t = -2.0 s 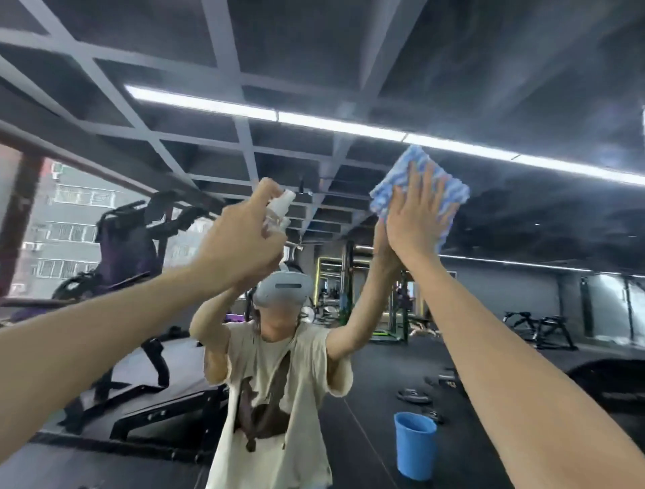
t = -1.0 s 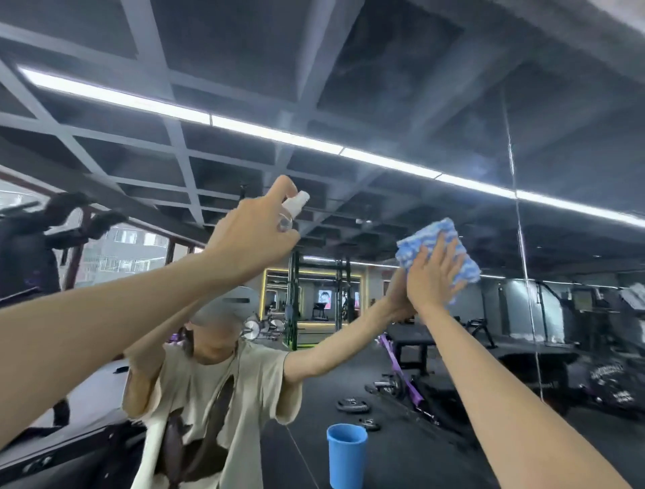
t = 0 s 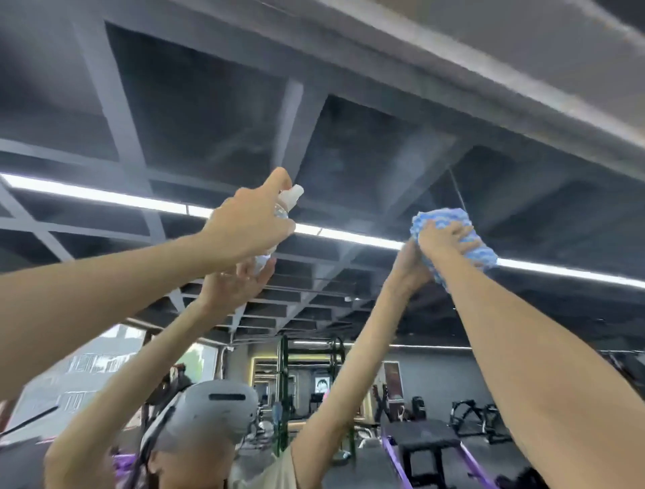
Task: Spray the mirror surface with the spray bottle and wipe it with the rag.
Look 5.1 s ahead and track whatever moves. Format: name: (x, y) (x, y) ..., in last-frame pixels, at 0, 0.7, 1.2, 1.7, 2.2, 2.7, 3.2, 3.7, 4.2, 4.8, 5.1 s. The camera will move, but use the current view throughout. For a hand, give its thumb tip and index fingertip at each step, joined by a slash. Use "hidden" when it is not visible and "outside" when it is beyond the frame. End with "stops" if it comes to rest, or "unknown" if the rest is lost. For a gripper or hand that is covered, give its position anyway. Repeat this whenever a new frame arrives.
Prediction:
small clear spray bottle with white nozzle: (274, 224) (108, 175) outside outside hidden hidden hidden outside outside hidden hidden
blue and white zigzag rag: (453, 245) (188, 171) (232, 169) (37, 216) outside outside outside outside outside outside outside
left hand: (285, 223)/(287, 195) (123, 178)/(108, 141) outside outside unknown
right hand: (429, 225)/(454, 225) (150, 189)/(149, 170) (201, 161)/(211, 139) outside outside unknown

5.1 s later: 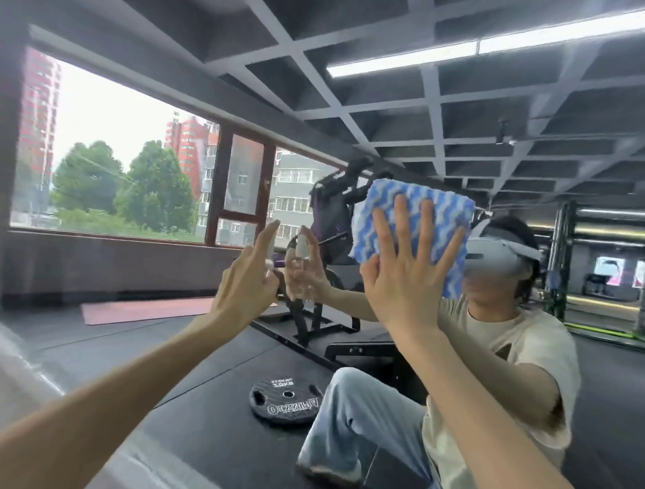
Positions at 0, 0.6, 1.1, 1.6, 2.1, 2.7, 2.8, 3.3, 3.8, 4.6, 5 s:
small clear spray bottle with white nozzle: (266, 264) (222, 260) (196, 228) (200, 242) (279, 206) (357, 198) (365, 205) (421, 255) (431, 239) (530, 316) outside
blue and white zigzag rag: (414, 237) (377, 236) (296, 197) (313, 259) (373, 207) (345, 232) (345, 231) (272, 218) (274, 201) (418, 222) (474, 328)
left hand: (269, 269)/(278, 213) (223, 261)/(237, 229) (197, 230)/(203, 199) (212, 246)/(210, 209) (303, 206)/(287, 174) (347, 170)/(357, 178) (347, 177)/(362, 187) (300, 221)/(296, 189) (296, 203)/(304, 181) (441, 250)/(476, 202) (497, 379)/(561, 355)
right hand: (382, 249)/(385, 204) (343, 238)/(362, 204) (272, 195)/(294, 166) (291, 255)/(316, 227) (344, 204)/(373, 185) (348, 224)/(365, 182) (348, 224)/(362, 187) (397, 254)/(418, 200) (407, 240)/(417, 193) (498, 294)/(528, 249) (609, 374)/outside

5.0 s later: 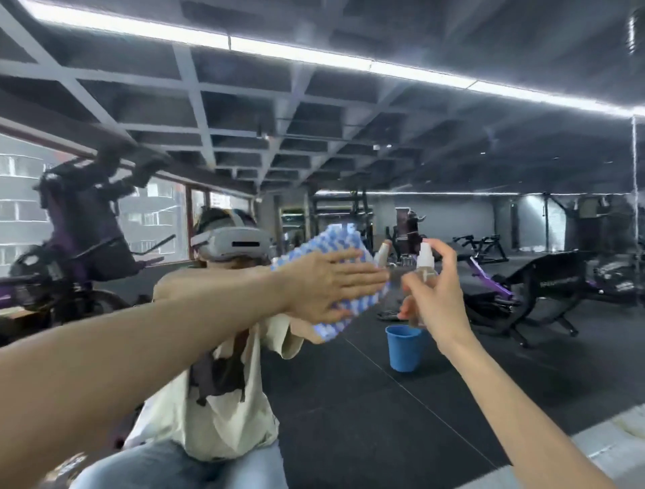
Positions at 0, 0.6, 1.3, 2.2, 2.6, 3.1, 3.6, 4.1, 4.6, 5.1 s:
small clear spray bottle with white nozzle: (424, 282) (465, 287) (443, 413) (448, 477) (390, 482) (265, 469) outside outside outside outside
blue and white zigzag rag: (331, 279) (392, 208) (358, 285) (345, 451) (239, 470) (100, 372) (175, 420) (132, 481) outside outside
left hand: (356, 309)/(383, 278) (424, 227)/(443, 195) (391, 295)/(397, 259) (366, 476)/(383, 438) outside/(293, 460) (149, 366)/(144, 314) (204, 444)/(228, 396) outside/(184, 440) outside outside
right hand: (406, 278)/(417, 240) (445, 268)/(463, 238) (430, 400)/(438, 373) (435, 472)/(444, 432) (375, 474)/(385, 432) (246, 459)/(258, 425) outside/(295, 465) outside outside outside

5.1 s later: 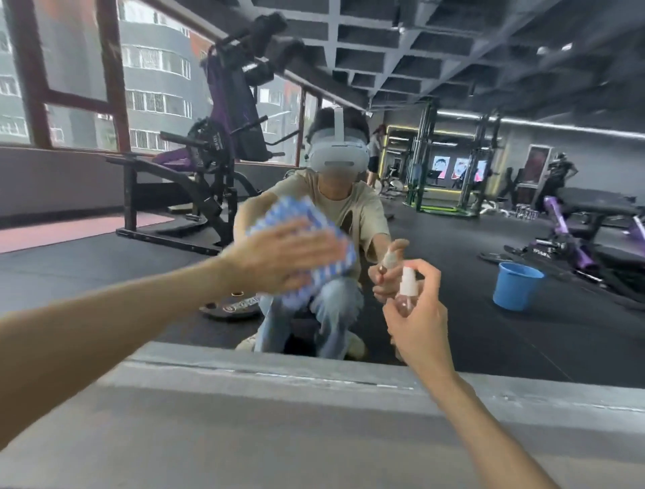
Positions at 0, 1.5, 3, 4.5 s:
small clear spray bottle with white nozzle: (406, 305) outside outside outside
blue and white zigzag rag: (299, 250) outside outside outside
left hand: (312, 270)/(339, 241) outside outside outside
right hand: (391, 301)/(401, 267) outside outside outside

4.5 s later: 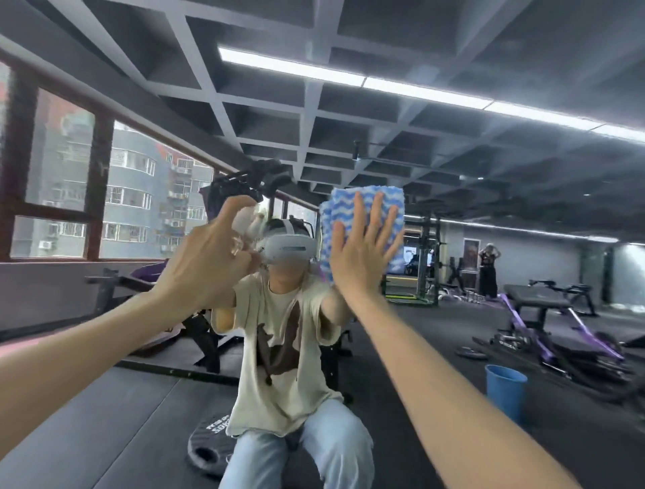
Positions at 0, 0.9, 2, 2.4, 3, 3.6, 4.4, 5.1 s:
small clear spray bottle with white nozzle: (239, 240) (268, 252) (191, 485) outside (63, 478) (117, 265) (251, 172) (460, 154)
blue and white zigzag rag: (362, 230) (415, 263) (301, 354) (289, 383) outside (245, 190) (326, 158) (451, 201)
left hand: (248, 249)/(256, 197) (283, 260)/(285, 213) (193, 487)/(213, 440) outside/(152, 470) (73, 480)/(84, 423) (132, 267)/(134, 203) (263, 170)/(275, 122) (469, 160)/(486, 113)
right hand: (339, 221)/(363, 191) (399, 251)/(422, 227) (276, 373)/(275, 338) (269, 404)/(257, 373) outside (222, 194)/(225, 155) (300, 160)/(308, 122) (438, 209)/(428, 187)

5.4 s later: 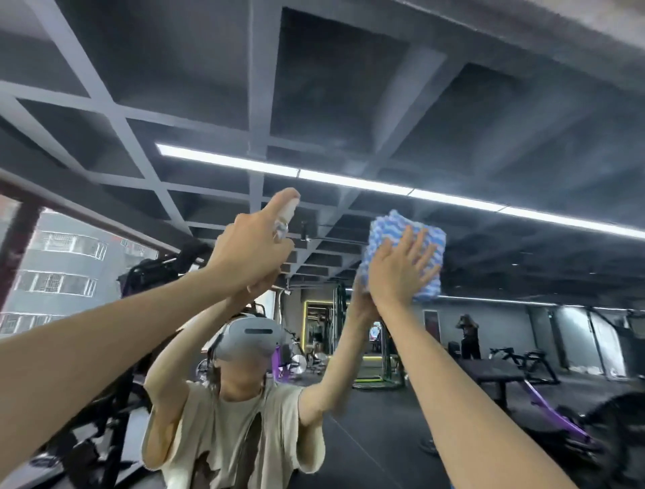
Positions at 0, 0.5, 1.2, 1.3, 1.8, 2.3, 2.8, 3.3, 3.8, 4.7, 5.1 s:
small clear spray bottle with white nozzle: (279, 228) (245, 176) (121, 187) (87, 216) outside outside outside outside hidden hidden hidden
blue and white zigzag rag: (403, 256) (317, 167) (279, 193) (173, 230) (17, 329) (1, 356) outside outside outside outside outside
left hand: (287, 233)/(299, 185) (248, 181)/(261, 139) (118, 199)/(147, 144) (87, 222)/(120, 167) outside outside outside outside unknown
right hand: (391, 239)/(415, 224) (298, 158)/(306, 138) (256, 188)/(273, 160) (143, 246)/(149, 213) outside outside outside outside outside outside outside

